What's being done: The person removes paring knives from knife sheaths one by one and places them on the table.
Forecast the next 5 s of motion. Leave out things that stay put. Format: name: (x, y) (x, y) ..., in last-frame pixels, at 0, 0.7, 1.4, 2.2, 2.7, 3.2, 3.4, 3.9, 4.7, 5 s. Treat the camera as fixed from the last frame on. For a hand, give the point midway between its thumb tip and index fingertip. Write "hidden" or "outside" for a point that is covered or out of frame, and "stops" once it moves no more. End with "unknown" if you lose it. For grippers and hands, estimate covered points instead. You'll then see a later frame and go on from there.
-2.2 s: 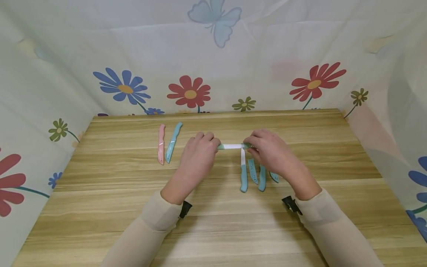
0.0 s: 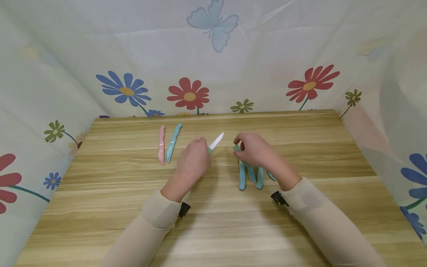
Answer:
green-handled paring knife: (209, 149) (217, 153) (223, 156) (221, 164) (222, 162) (223, 175) stops
green knife sheath: (238, 149) (234, 166) (234, 175) stops
left hand: (201, 152) (211, 159) (218, 162) (218, 161) (217, 161) (208, 155) (203, 151) (193, 142) (175, 125) (175, 127)
right hand: (230, 148) (226, 154) (227, 161) (227, 161) (227, 161) (223, 158) (221, 157) (214, 157) (205, 161) (205, 162)

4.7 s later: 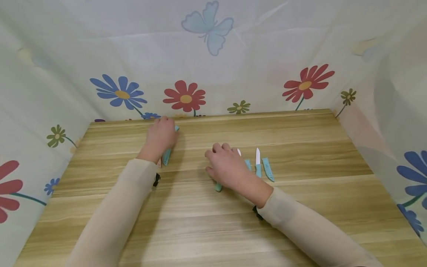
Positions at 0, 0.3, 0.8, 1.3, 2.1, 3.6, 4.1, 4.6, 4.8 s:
blue-handled paring knife: (176, 130) (175, 133) (174, 134) (176, 140) (179, 140) (193, 134) (202, 136) (209, 139) (213, 140)
blue knife sheath: (167, 156) (167, 155) (169, 153) (176, 154) (184, 151) (202, 139) (214, 140) (224, 141) (228, 143)
left hand: (171, 128) (172, 130) (172, 130) (172, 133) (173, 134) (178, 117) (182, 124) (190, 132) (194, 135)
right hand: (203, 163) (203, 164) (202, 162) (196, 159) (188, 159) (206, 146) (215, 143) (224, 143) (228, 144)

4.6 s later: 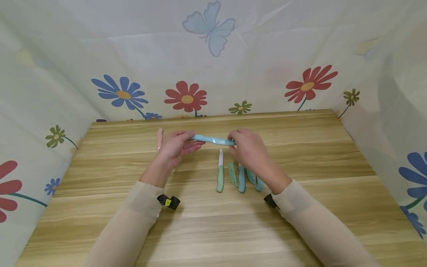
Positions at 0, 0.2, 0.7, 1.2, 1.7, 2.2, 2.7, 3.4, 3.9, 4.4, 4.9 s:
blue-handled paring knife: (208, 139) (212, 141) (216, 146) (217, 146) (217, 147) (217, 147) (215, 147) (215, 149) (216, 150) (217, 151) (219, 155)
blue knife sheath: (225, 142) (229, 143) (233, 145) (234, 145) (234, 145) (234, 145) (232, 145) (230, 147) (230, 148) (231, 150) (229, 155)
left hand: (191, 132) (195, 136) (199, 141) (200, 142) (199, 141) (198, 137) (207, 140) (212, 148) (211, 151) (211, 152) (213, 156)
right hand: (225, 143) (229, 144) (232, 145) (233, 146) (233, 146) (233, 146) (232, 146) (230, 148) (230, 149) (230, 149) (223, 156)

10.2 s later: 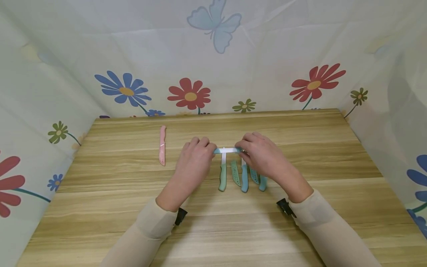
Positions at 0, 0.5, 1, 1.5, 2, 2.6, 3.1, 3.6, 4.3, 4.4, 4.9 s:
blue-handled paring knife: (218, 151) (217, 149) (216, 148) (214, 149) (211, 148) (204, 148) (201, 154) (201, 165) stops
blue knife sheath: (240, 150) (240, 149) (241, 148) (243, 147) (245, 147) (239, 148) (227, 162) (218, 173) (215, 182) stops
left hand: (210, 152) (209, 151) (208, 151) (206, 150) (203, 149) (196, 150) (195, 154) (194, 166) stops
right hand: (233, 151) (233, 150) (234, 149) (237, 148) (238, 148) (230, 150) (215, 153) (208, 159) (206, 167) stops

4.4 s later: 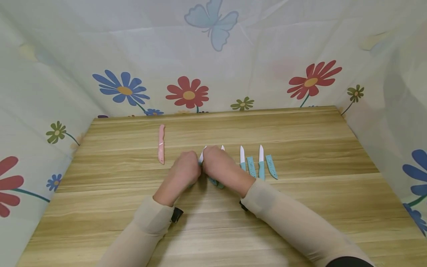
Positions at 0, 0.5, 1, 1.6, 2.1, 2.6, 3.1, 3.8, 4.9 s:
blue-handled paring knife: (200, 162) (199, 163) (199, 167) (198, 172) stops
left hand: (192, 167) (193, 166) (194, 161) (192, 157) (181, 146) (163, 134) (159, 129) (160, 132) (163, 137)
right hand: (205, 165) (205, 164) (206, 159) (207, 159) (201, 158) (194, 158) (192, 159) (189, 160) (172, 157)

